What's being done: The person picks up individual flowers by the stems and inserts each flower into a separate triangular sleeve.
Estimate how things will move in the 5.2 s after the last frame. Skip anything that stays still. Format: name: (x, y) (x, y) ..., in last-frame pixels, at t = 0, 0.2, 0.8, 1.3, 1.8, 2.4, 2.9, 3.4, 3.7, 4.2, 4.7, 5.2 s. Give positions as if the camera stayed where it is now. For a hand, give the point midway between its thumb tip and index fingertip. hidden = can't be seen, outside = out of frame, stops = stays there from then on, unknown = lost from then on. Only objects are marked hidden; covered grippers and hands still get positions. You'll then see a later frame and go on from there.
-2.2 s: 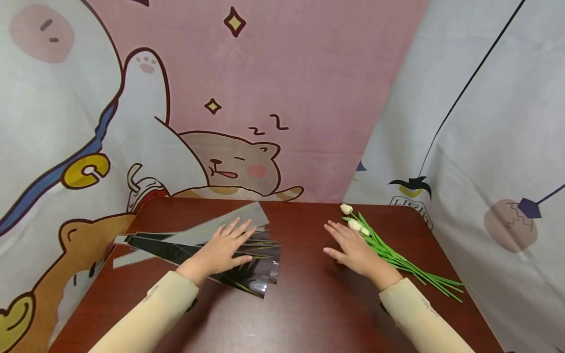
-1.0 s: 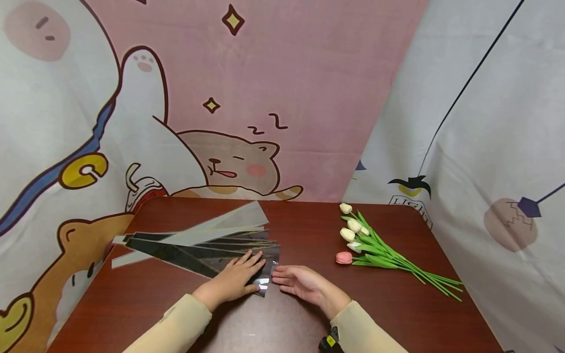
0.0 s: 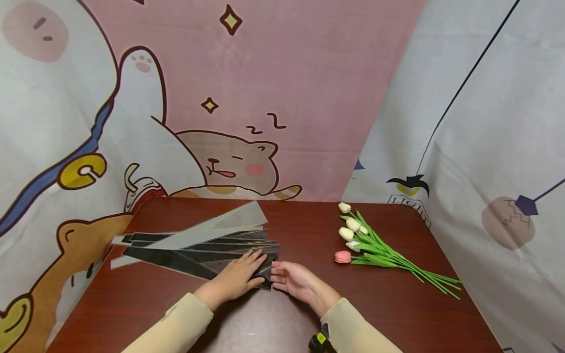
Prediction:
black triangular flower sleeve: (203, 267) (204, 267) (206, 270) (209, 270) (210, 270) (209, 270) (211, 268) stops

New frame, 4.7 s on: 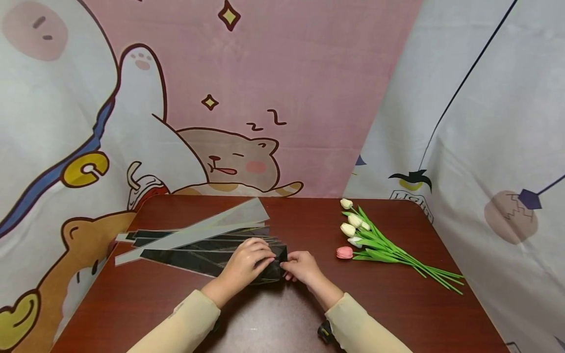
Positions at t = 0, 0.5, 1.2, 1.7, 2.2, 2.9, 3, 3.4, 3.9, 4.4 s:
white tulip: (400, 253) (400, 253) (400, 253) (400, 253) (400, 253) (402, 246) (403, 244) (397, 237) (371, 228) (350, 226)
left hand: (277, 260) (275, 261) (268, 257) (267, 257) (266, 256) (268, 259) (268, 260) (271, 263) stops
right hand: (284, 268) (283, 266) (348, 248) (406, 246) (409, 252) (412, 248) (411, 247) (401, 238) (373, 224) (352, 222)

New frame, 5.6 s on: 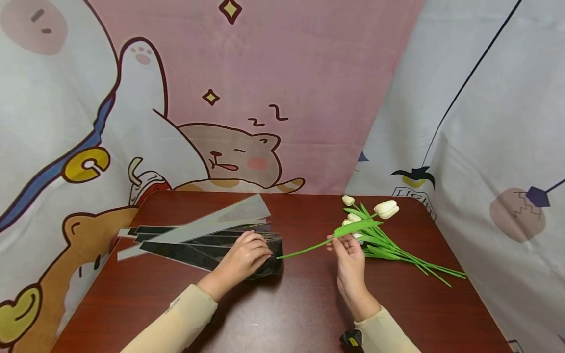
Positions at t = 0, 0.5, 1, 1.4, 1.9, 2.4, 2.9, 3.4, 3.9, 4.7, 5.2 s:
black triangular flower sleeve: (215, 257) (215, 257) (217, 256) (217, 255) (218, 253) (219, 251) (221, 249) stops
white tulip: (329, 241) (317, 247) (309, 250) (304, 249) (300, 251) (298, 250) (298, 251) (295, 252) (287, 252) stops
left hand: (273, 257) (275, 256) (275, 255) (276, 254) (276, 254) (276, 253) (276, 252) (277, 251) (278, 246) (274, 244) (274, 244)
right hand: (337, 238) (323, 245) (314, 249) (310, 248) (303, 249) (301, 249) (301, 250) (297, 252) (289, 255) (305, 249) (321, 239)

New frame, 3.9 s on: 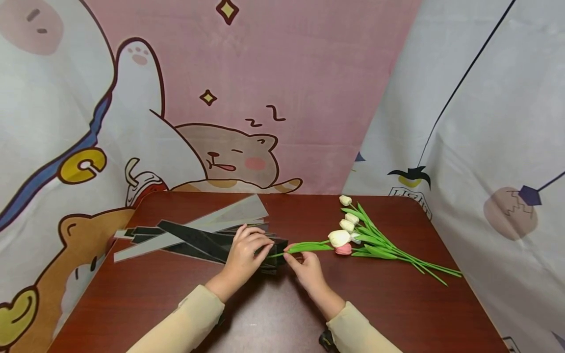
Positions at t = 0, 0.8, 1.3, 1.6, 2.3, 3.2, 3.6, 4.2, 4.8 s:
white tulip: (284, 252) (285, 252) (284, 255) (284, 254) (281, 253) (282, 243) (263, 247) (261, 248) (249, 248)
right hand: (287, 254) (303, 249) (318, 238) (320, 237) (321, 239) (324, 233) (303, 243) (303, 246) (295, 246)

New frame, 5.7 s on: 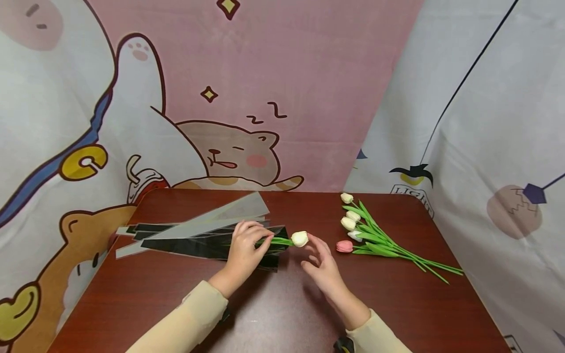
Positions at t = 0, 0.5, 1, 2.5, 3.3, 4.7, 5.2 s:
black triangular flower sleeve: (218, 247) (219, 248) (219, 247) (225, 247) (224, 244) (254, 218) (271, 233)
white tulip: (248, 242) (235, 246) (233, 246) (234, 246) (232, 242) (259, 217) (276, 223)
left hand: (276, 237) (281, 237) (278, 237) (286, 239) (269, 225) (259, 199) (266, 201)
right hand: (307, 249) (291, 253) (292, 257) (285, 255) (284, 257) (299, 207) (287, 218)

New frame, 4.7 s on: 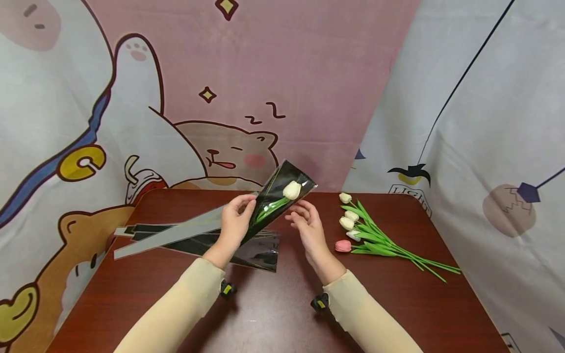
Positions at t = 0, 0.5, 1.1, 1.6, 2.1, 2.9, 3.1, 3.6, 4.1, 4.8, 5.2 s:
black triangular flower sleeve: (252, 218) (270, 233) (290, 234) (300, 251) (305, 257) (310, 256) stops
white tulip: (258, 217) (275, 223) (292, 223) (302, 236) (305, 243) (309, 242) stops
left hand: (258, 199) (265, 201) (280, 223) (292, 232) (298, 236) (302, 234) (302, 234) (297, 230) (276, 236) (271, 256) (272, 255)
right hand: (298, 207) (286, 218) (304, 219) (316, 230) (318, 233) (320, 229) (321, 228) (322, 228) (303, 240) (288, 249) (287, 248)

